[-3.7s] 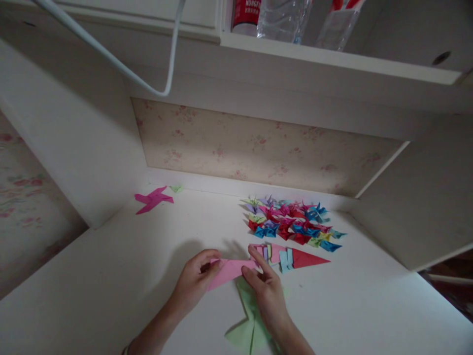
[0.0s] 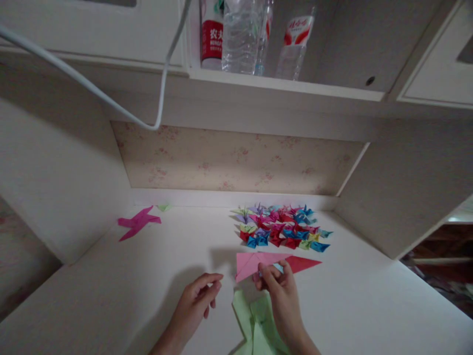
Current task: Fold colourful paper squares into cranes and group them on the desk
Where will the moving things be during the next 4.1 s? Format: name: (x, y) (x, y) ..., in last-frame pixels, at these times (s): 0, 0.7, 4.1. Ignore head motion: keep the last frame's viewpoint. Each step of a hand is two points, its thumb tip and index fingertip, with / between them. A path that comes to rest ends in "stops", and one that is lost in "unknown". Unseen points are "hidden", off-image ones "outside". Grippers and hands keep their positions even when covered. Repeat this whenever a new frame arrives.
pink paper airplane: (255, 262) (305, 258) (305, 264)
small light green paper crane: (163, 207) (163, 207) (180, 207)
left hand: (220, 282)/(224, 277) (224, 287)/(227, 288) (178, 212)/(182, 212)
right hand: (263, 263)/(268, 266) (312, 261)/(316, 266) unknown

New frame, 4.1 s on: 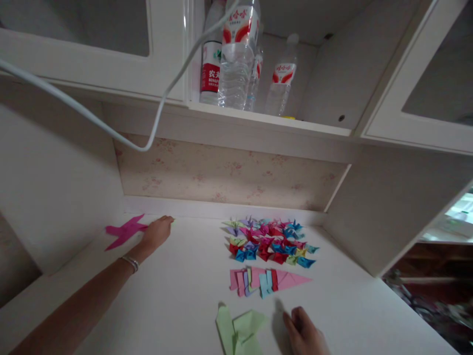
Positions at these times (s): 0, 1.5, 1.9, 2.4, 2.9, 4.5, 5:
small light green paper crane: (171, 219) (205, 289) (205, 290) (204, 289) (205, 294) (317, 258) (316, 257)
left hand: (169, 224)/(174, 224) (200, 292)/(202, 294) (199, 291)/(201, 294) (197, 288)/(198, 294) (199, 290)/(199, 290) (201, 288)/(200, 296) (200, 288)/(200, 296)

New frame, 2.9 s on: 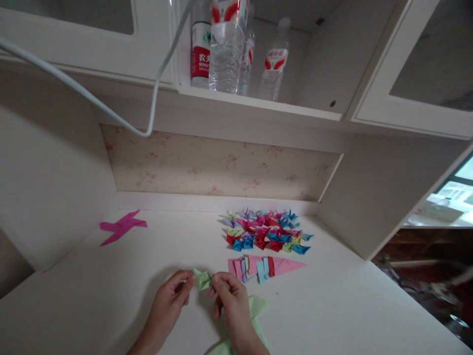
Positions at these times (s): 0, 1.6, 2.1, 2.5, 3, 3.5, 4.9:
small light green paper crane: (202, 280) (311, 244) (310, 244) (306, 242) stops
left hand: (196, 277)/(196, 278) (198, 275)/(198, 284) (198, 275)/(198, 284) (197, 276)/(200, 284) (197, 281)/(201, 287) (198, 280)/(200, 288) (130, 240)/(131, 239)
right hand: (216, 275)/(211, 282) (318, 242)/(314, 247) (314, 240)/(311, 240) (298, 253)/(297, 251) (260, 278)/(258, 276) (272, 268)/(271, 265) (273, 264)/(270, 263)

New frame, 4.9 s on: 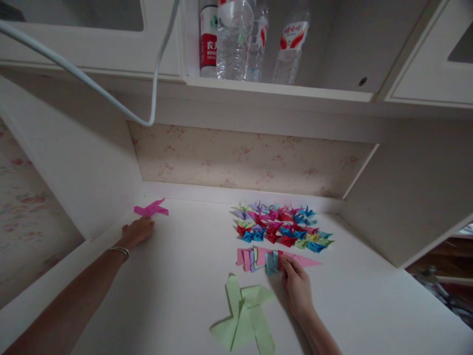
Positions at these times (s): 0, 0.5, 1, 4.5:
magenta paper pinwheel: (151, 210) (184, 216) (272, 312) (268, 319)
left hand: (153, 222)/(153, 222) (175, 222)/(180, 213) (266, 332)/(277, 332) (195, 253)/(195, 257)
right hand: (281, 257)/(279, 256) (284, 256)/(282, 255) (311, 257)/(310, 256) (290, 257)/(289, 255)

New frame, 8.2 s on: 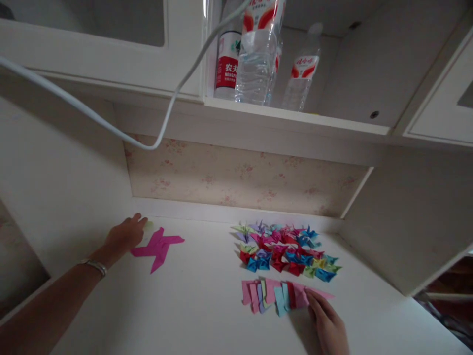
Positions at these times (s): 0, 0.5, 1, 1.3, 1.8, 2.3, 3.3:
pink paper airplane: (302, 297) (302, 297) (302, 297) (302, 297) (282, 307) (246, 295) (139, 253)
magenta paper pinwheel: (158, 246) (162, 238) (160, 232) stops
bunch of colourful paper airplanes: (276, 296) (276, 296) (276, 296) (276, 296) (271, 305) (236, 271) (141, 235)
right hand: (309, 295)/(305, 291) (307, 293)/(304, 291) (310, 291)/(304, 290) (316, 299)/(314, 285) (291, 318)/(280, 286) (244, 304)/(238, 299) (218, 298)/(211, 304)

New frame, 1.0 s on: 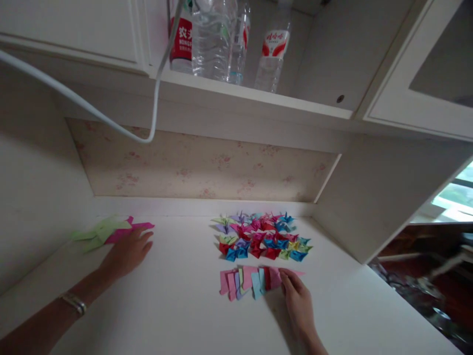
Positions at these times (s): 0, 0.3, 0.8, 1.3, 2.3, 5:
pink paper airplane: (276, 277) (276, 277) (258, 289) (221, 285) (100, 258) (152, 242)
bunch of colourful paper airplanes: (251, 281) (251, 281) (247, 290) (210, 264) (104, 238) (110, 239)
left hand: (149, 243)/(153, 236) (215, 274)/(216, 264) (237, 307)/(243, 281) (173, 281)/(184, 268) (98, 227)/(96, 233) (147, 237)/(158, 230)
right hand: (282, 272)/(277, 271) (288, 278)/(287, 266) (266, 298)/(256, 271) (216, 296)/(212, 291) (192, 293)/(186, 300) (197, 294)/(188, 300)

